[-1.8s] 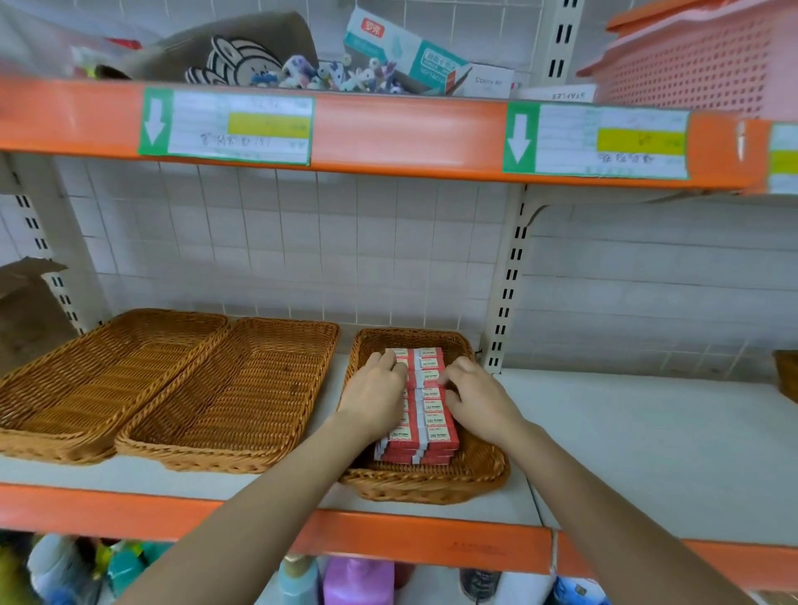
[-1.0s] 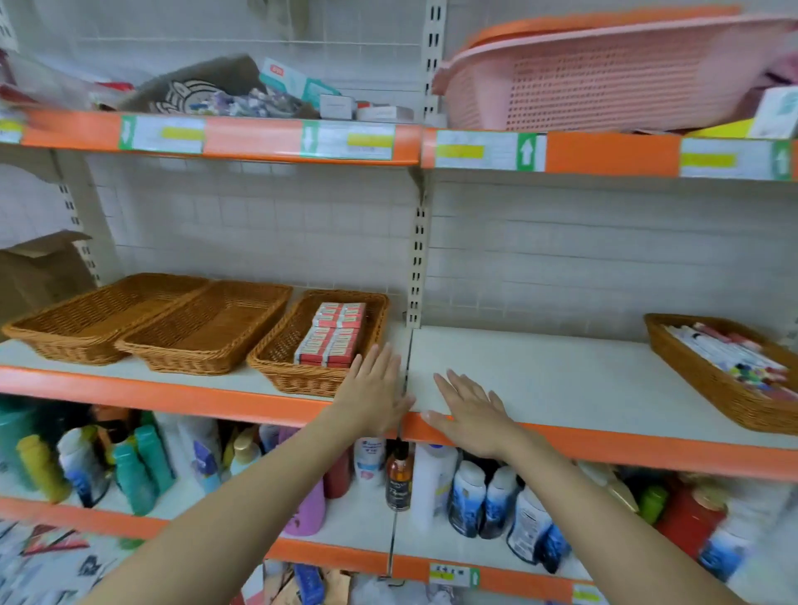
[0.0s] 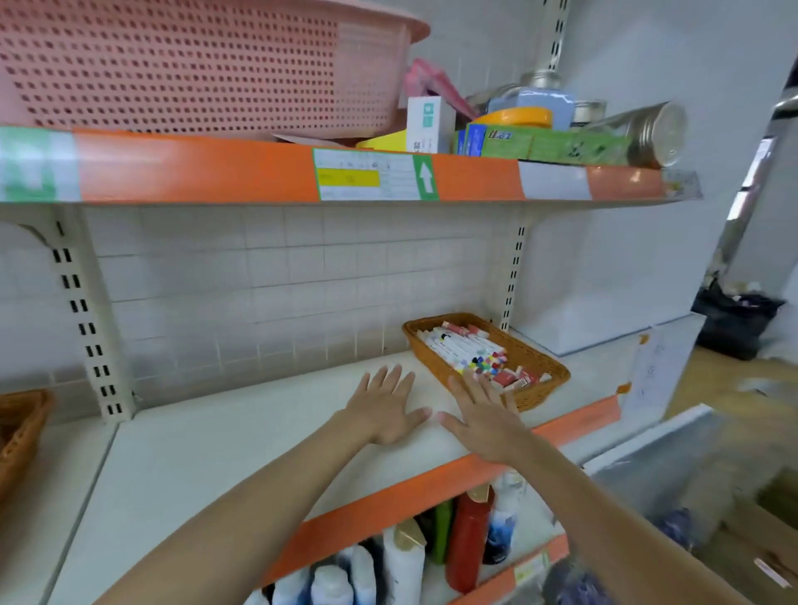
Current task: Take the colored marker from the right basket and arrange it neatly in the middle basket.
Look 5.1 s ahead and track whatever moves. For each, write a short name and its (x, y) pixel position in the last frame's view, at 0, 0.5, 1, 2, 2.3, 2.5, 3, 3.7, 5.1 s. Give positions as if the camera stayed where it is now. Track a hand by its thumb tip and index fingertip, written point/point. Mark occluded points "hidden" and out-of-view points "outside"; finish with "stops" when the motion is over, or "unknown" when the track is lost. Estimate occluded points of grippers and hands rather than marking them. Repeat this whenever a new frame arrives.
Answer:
small red and white box: hidden hidden hidden (456, 323) (445, 338) (413, 358) (226, 439) outside outside
small red and white box: hidden hidden hidden (482, 323) (469, 338) (442, 354) (270, 425) outside outside
left hand: (429, 406)/(412, 367) (504, 365)/(480, 337) (476, 335)/(456, 314) (458, 324)/(457, 316) (449, 342)/(445, 327) (419, 358)/(414, 344) (214, 447)/(218, 425) outside outside
right hand: (436, 409)/(451, 371) (510, 366)/(511, 341) (482, 341)/(483, 319) (490, 321)/(490, 326) (475, 340)/(477, 339) (447, 355)/(451, 351) (282, 425)/(279, 418) outside outside

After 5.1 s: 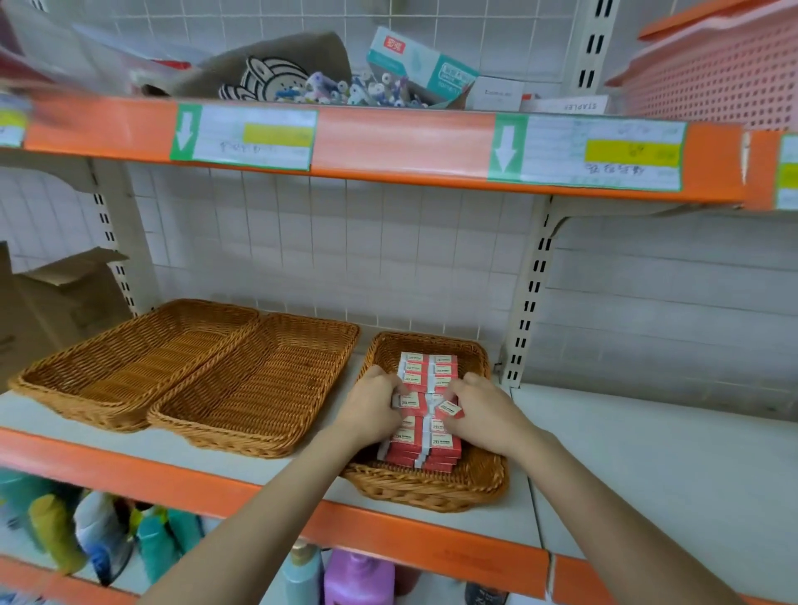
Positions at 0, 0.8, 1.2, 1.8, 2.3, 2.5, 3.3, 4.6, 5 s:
small red and white box: (449, 407) (441, 393) (441, 395) hidden hidden hidden hidden hidden hidden
left hand: (401, 401)/(408, 379) (403, 389)/(410, 370) (408, 390)/(414, 384) (499, 466)/(476, 417) (716, 556)/(674, 474) (782, 532)/(742, 458) outside outside outside
right hand: (436, 411)/(439, 388) (441, 393)/(436, 372) (442, 396)/(436, 380) (511, 497)/(517, 432) (751, 587)/(733, 498) outside outside outside outside

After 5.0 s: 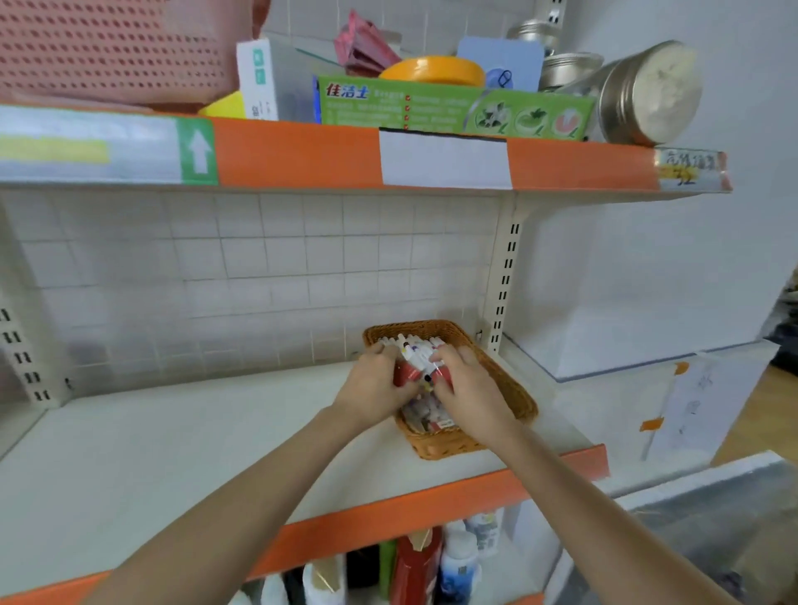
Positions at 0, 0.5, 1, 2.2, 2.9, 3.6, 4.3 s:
small red and white box: (407, 372) (204, 416) outside outside outside outside outside
small red and white box: (440, 373) (244, 418) outside outside outside outside outside
left hand: (416, 378)/(403, 362) (211, 404)/(206, 397) outside outside outside outside outside
right hand: (437, 369)/(432, 355) (232, 415)/(230, 398) outside outside outside outside outside

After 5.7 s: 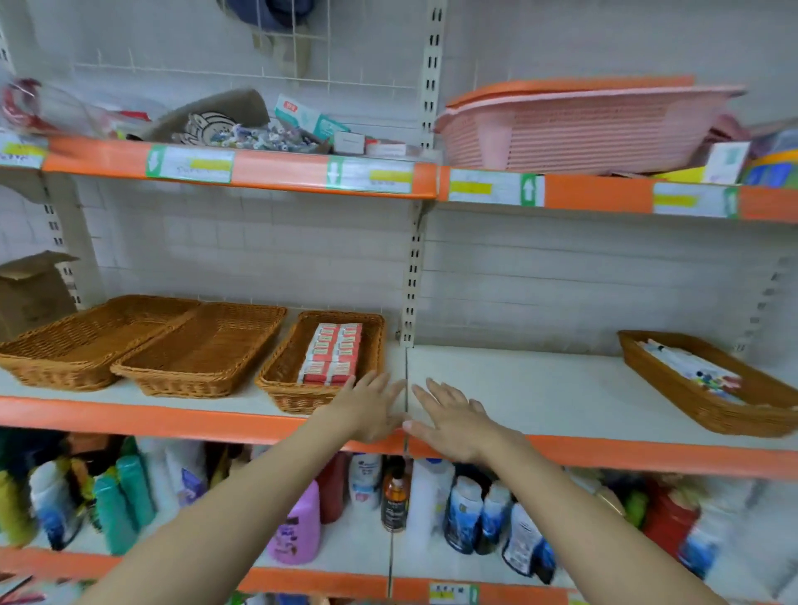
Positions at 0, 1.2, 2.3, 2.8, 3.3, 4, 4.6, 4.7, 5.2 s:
small red and white box: hidden hidden (723, 400) (721, 386) (635, 362) (399, 370) (329, 361) (327, 360) (319, 362)
small red and white box: hidden hidden (746, 403) (751, 388) (661, 362) (433, 372) (365, 356) (360, 354) (354, 353)
left hand: (407, 412)/(404, 372) (704, 405)/(686, 374) (724, 403)/(712, 404) (727, 389)/(714, 381) (643, 363)/(633, 360) (406, 376)/(397, 366) (337, 360)/(329, 347) (337, 360)/(328, 346) (331, 367)/(320, 352)
right hand: (405, 420)/(413, 378) (704, 407)/(714, 382) (758, 408)/(739, 406) (745, 389)/(741, 375) (658, 366)/(654, 353) (429, 377)/(427, 362) (357, 358)/(355, 340) (351, 358)/(351, 339) (341, 349)/(352, 342)

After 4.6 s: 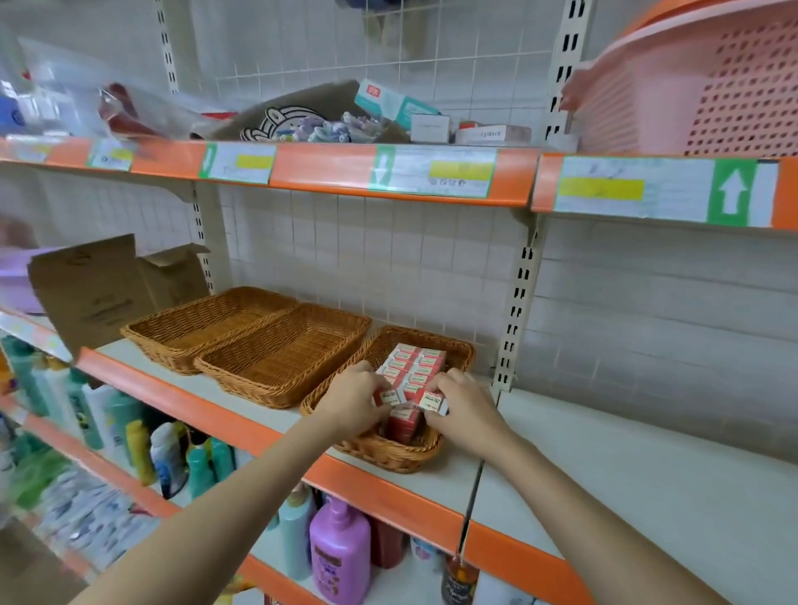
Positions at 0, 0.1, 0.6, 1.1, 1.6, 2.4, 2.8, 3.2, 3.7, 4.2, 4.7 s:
small red and white box: (389, 398) (388, 395) (379, 396) (376, 397) (373, 391) (375, 387) hidden hidden hidden hidden hidden
small red and white box: (431, 402) (426, 398) (418, 396) (422, 405) (407, 399) (404, 394) hidden hidden hidden hidden hidden
left hand: (397, 400)/(394, 379) (398, 399)/(394, 378) (391, 405)/(384, 383) (371, 393)/(394, 385) (375, 400)/(372, 380) (373, 382)/(378, 378) (387, 396)/(382, 395) (482, 508)/(476, 439) (736, 599)/(710, 511) outside outside
right hand: (420, 404)/(424, 377) (413, 402)/(420, 375) (403, 388)/(418, 380) (404, 406)/(412, 379) (407, 395)/(408, 383) (405, 394)/(406, 386) (393, 428)/(410, 403) (484, 543)/(510, 475) outside/(766, 559) outside outside

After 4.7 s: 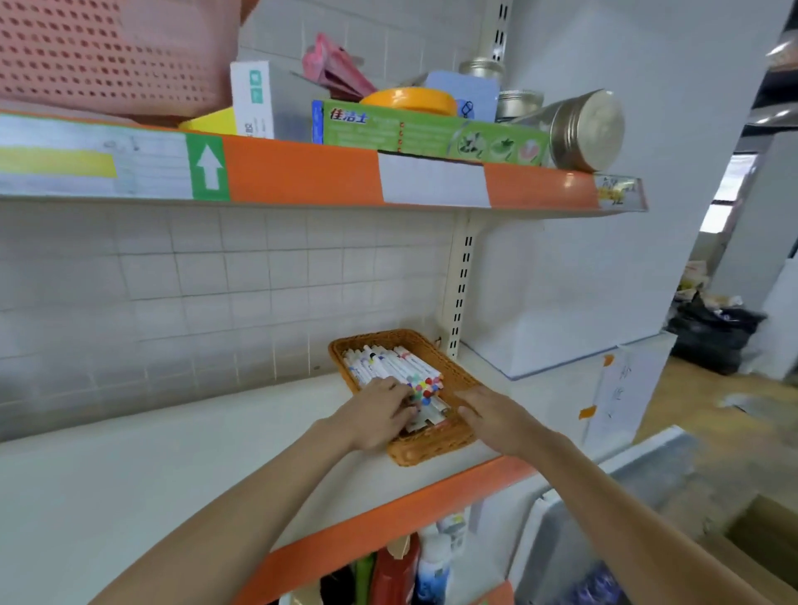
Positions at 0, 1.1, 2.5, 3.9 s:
small red and white box: hidden (425, 395) outside outside
small red and white box: hidden (448, 399) outside outside
left hand: (415, 405)/(409, 399) (428, 407)/(420, 395) outside outside
right hand: (457, 404)/(450, 394) (447, 393)/(446, 389) outside outside

